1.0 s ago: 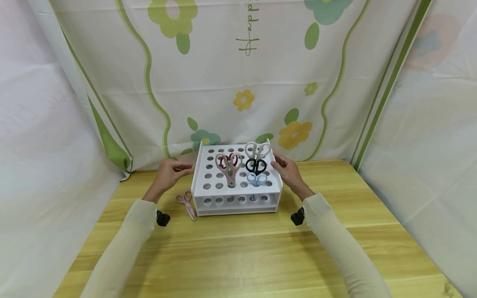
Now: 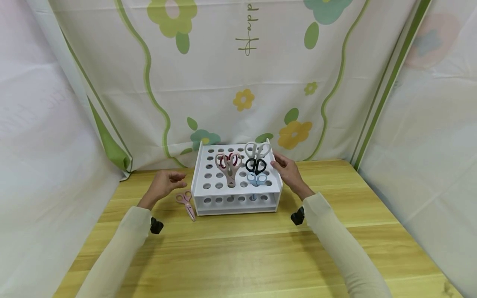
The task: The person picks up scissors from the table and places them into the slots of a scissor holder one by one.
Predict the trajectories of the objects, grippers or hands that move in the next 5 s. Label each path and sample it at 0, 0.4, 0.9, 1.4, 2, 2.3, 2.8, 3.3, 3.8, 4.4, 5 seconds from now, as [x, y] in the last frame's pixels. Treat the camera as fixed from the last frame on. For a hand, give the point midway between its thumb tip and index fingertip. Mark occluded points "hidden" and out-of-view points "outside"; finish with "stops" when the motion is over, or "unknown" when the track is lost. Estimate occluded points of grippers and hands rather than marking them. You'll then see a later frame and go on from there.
left hand: [184, 181] [183, 184] [183, 189] [182, 191] [180, 193] [179, 195] [180, 196] [178, 196] [177, 196] [177, 198] [175, 199]

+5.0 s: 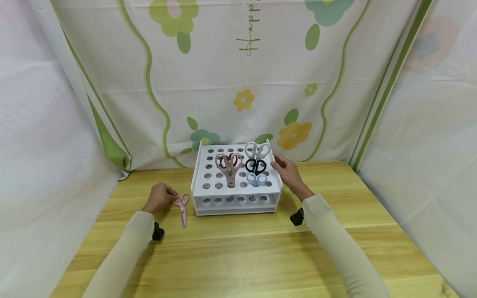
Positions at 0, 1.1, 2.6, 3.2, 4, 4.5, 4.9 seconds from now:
small pink scissors: [183, 208] [181, 208] [180, 209] [177, 198] [174, 184] [176, 175] [181, 168]
left hand: [174, 199] [173, 198] [170, 194] [166, 185] [161, 171] [163, 163] [167, 156]

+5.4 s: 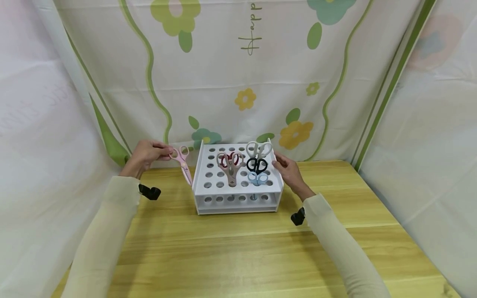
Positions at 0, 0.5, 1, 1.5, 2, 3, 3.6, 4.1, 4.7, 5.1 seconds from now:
small pink scissors: [183, 163] [183, 158] [190, 155] [199, 149] [204, 147] [210, 146] [213, 149] [215, 152] [219, 155] [219, 157]
left hand: [170, 150] [169, 146] [173, 142] [182, 137] [190, 135] [198, 135] [202, 137] [205, 141] [210, 145] [212, 148]

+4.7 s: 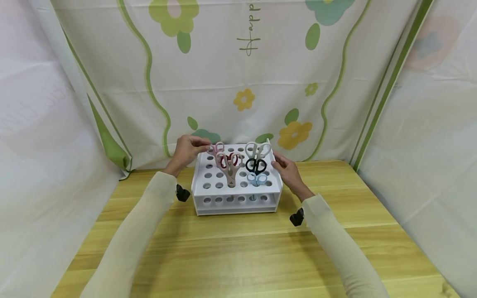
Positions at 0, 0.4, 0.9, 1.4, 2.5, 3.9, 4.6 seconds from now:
left hand: [209, 145] [211, 148] [211, 151] [212, 153] [213, 157] stops

